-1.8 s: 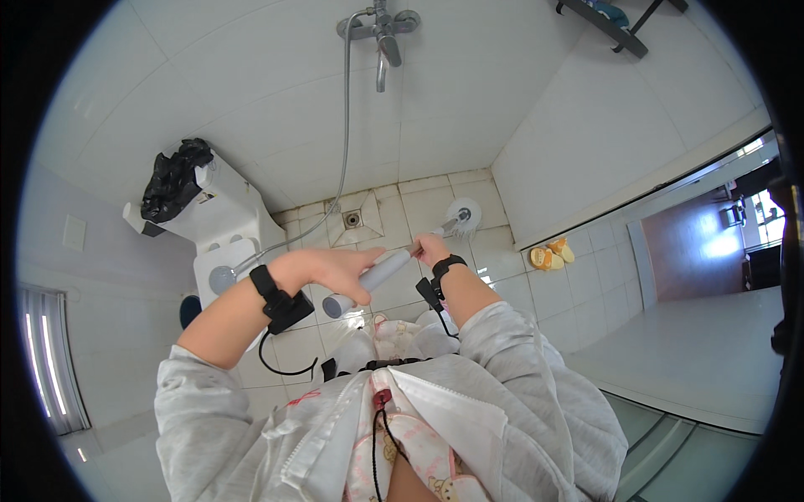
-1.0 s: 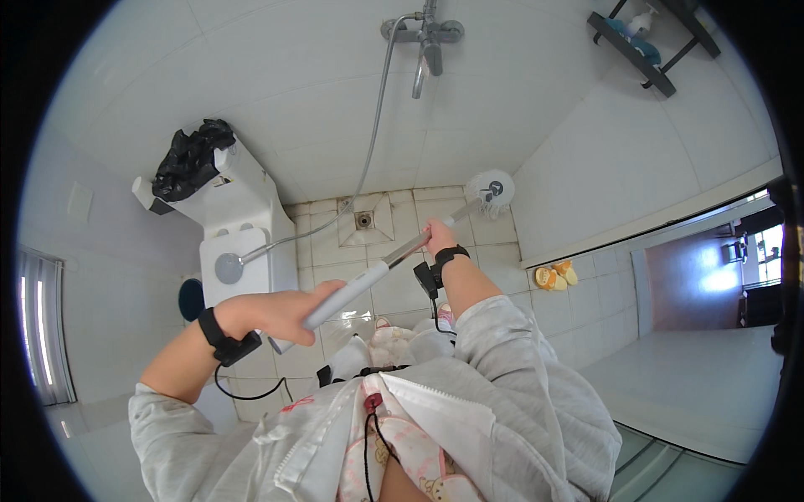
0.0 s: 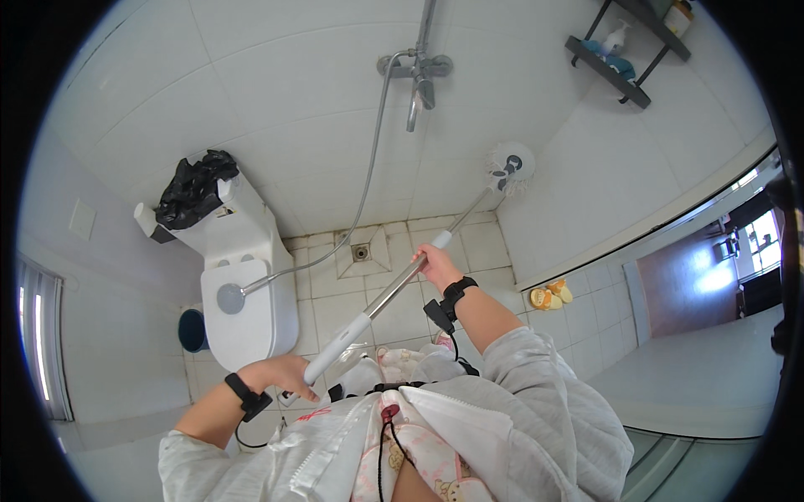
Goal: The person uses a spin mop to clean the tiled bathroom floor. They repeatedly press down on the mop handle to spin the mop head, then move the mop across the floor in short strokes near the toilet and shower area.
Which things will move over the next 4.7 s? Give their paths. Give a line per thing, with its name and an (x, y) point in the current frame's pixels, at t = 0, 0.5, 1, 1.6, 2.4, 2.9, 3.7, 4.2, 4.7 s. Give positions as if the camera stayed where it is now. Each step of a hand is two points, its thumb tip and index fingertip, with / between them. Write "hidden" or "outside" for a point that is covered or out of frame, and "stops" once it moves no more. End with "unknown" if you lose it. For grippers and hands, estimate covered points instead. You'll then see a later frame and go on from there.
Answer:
spin mop with white and steel handle: (440, 241) (439, 228) (430, 224) (421, 213) (466, 237) (478, 239) (497, 224) (514, 234) (503, 260)
left hand: (316, 402)/(305, 387) (305, 407)/(305, 394) (303, 415)/(305, 408) (308, 422)/(310, 414) (419, 456)/(415, 450) (437, 470)/(433, 462) (462, 452)/(462, 437) (495, 454)/(488, 447) (497, 471)/(489, 469)
right hand: (419, 247)/(423, 250) (414, 236)/(416, 240) (403, 237)/(403, 240) (395, 233)/(403, 235) (465, 261)/(466, 257) (488, 272)/(487, 268) (506, 168)/(498, 180) (523, 132)/(517, 141) (494, 180)/(491, 185)

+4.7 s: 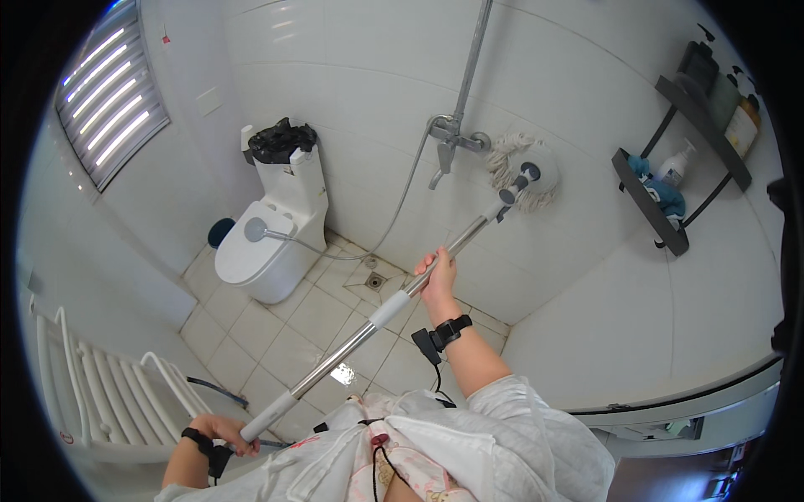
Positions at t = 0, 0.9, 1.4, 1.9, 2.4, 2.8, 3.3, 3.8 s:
spin mop with white and steel handle: (389, 309) (400, 298) (410, 242) (402, 291) (399, 317) (401, 329) (403, 323) (394, 320)
left hand: (251, 455)/(253, 453) (267, 454)/(277, 447) (277, 432)/(284, 428) (268, 452)/(278, 447) (261, 457)/(262, 455) (265, 450)/(263, 447) stops
right hand: (442, 248)/(438, 252) (453, 216)/(456, 226) (468, 148)/(470, 158) (453, 213)/(456, 215) (441, 260)/(443, 265) (430, 287)/(435, 292) (441, 273)/(445, 277) (426, 274)/(429, 277)

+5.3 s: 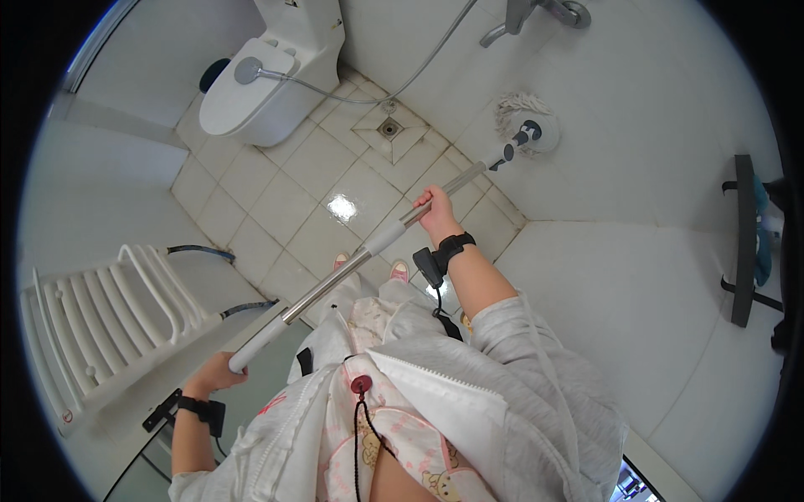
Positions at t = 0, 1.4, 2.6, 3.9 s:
spin mop with white and steel handle: (384, 237) (402, 196) (403, 183) (399, 184)
left hand: (245, 379)/(243, 374) (221, 288)/(226, 274) (170, 187)/(178, 168) (172, 216)/(164, 195)
right hand: (426, 186)/(429, 193) (439, 176)/(439, 179) (427, 186)/(425, 187) (420, 177)/(421, 179)

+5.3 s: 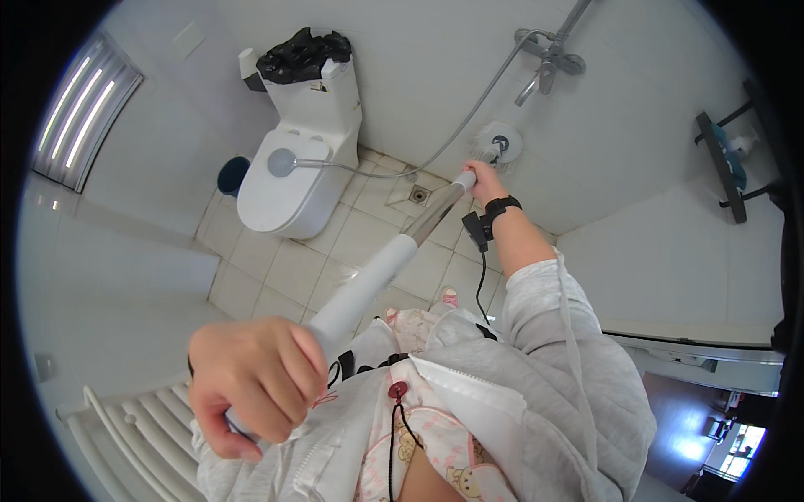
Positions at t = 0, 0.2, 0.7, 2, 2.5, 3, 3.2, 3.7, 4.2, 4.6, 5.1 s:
spin mop with white and steel handle: (464, 182) (463, 180) (460, 181) (453, 196) (448, 191) (466, 129) (460, 131) (435, 193) (397, 199) (376, 191) (348, 147)
left hand: (261, 459)/(265, 423) (277, 427)/(275, 398) (317, 340)/(298, 318) (404, 202)/(381, 185) (460, 135)/(441, 120) (473, 108)/(461, 103) (475, 97)/(463, 92) (452, 70)/(435, 68) (92, 165)/(180, 169) (135, 445)/(172, 445) (123, 468)/(143, 467)
right hand: (465, 161)/(469, 165) (465, 164)/(467, 167) (461, 177)/(463, 179) (442, 215)/(443, 218) (435, 224)/(432, 218) (452, 191)/(448, 193) (450, 194)/(448, 206) (425, 228)/(423, 220) (401, 224)/(399, 220) (388, 192)/(391, 190) (369, 142)/(373, 139)

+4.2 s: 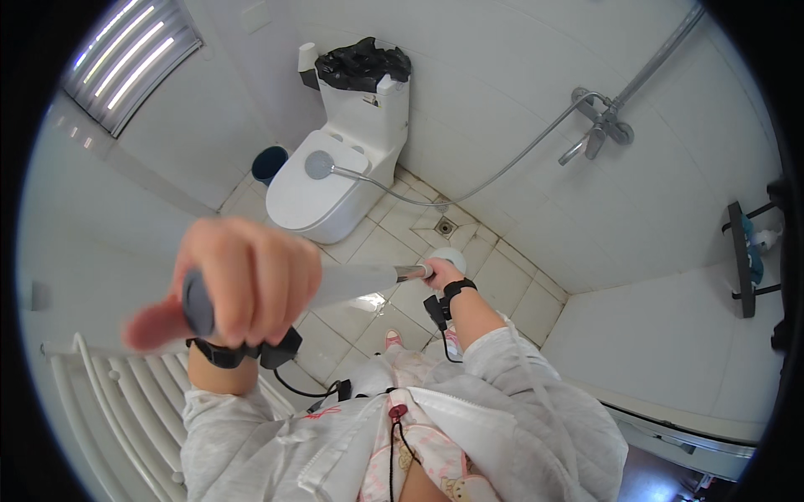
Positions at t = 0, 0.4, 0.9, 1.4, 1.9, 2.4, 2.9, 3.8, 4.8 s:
spin mop with white and steel handle: (423, 270) (406, 265) (391, 228) (406, 182) (411, 182) (398, 203) (408, 258) (437, 272) (425, 269)
left hand: (134, 338)/(237, 347) outside outside/(172, 500) (178, 495)/(176, 478) (190, 494)/(184, 471) unknown
right hand: (419, 269)/(418, 265) (415, 239)/(418, 237) (409, 190)/(414, 187) (433, 142)/(435, 144) (436, 149)/(439, 149) (428, 159)/(432, 159) (429, 205)/(432, 204) (427, 261)/(424, 268) (415, 287)/(414, 272)

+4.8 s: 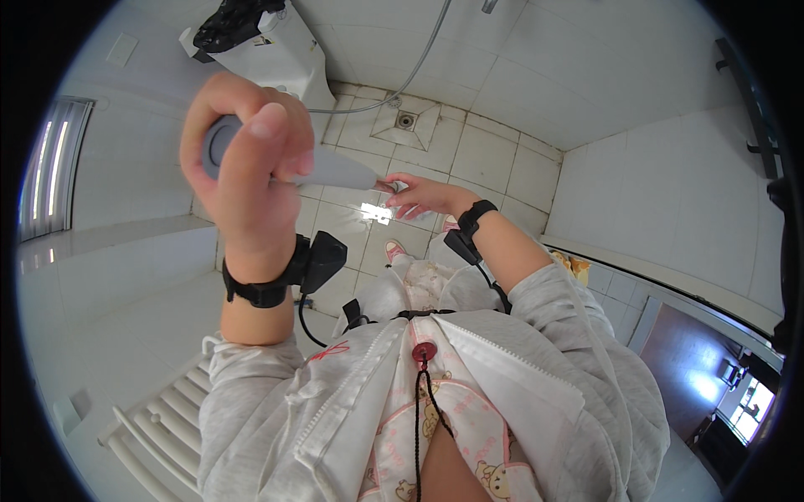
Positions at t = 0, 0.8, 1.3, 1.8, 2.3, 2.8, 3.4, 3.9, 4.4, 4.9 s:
spin mop with white and steel handle: (392, 187) (387, 192) (390, 199) (499, 231) (437, 288) (380, 195) (379, 192) (376, 184) (371, 161) (391, 155)
left hand: (268, 117)/(260, 135) (312, 115)/(297, 132) (353, 137)/(331, 148) (536, 343)/(501, 340) (434, 476)/(397, 467) (198, 184)/(188, 194) (250, 62)/(255, 99) (190, 52)/(205, 88) (358, 94)/(353, 85) (419, 159)/(399, 161)
right hand: (392, 203)/(385, 185) (391, 203)/(383, 186) (394, 193)/(389, 197) (404, 192)/(407, 201) (402, 183)/(402, 186) (395, 173)/(392, 184) (384, 209)/(379, 183) (377, 202)/(378, 186) (371, 175)/(376, 161) (387, 178)/(386, 161)

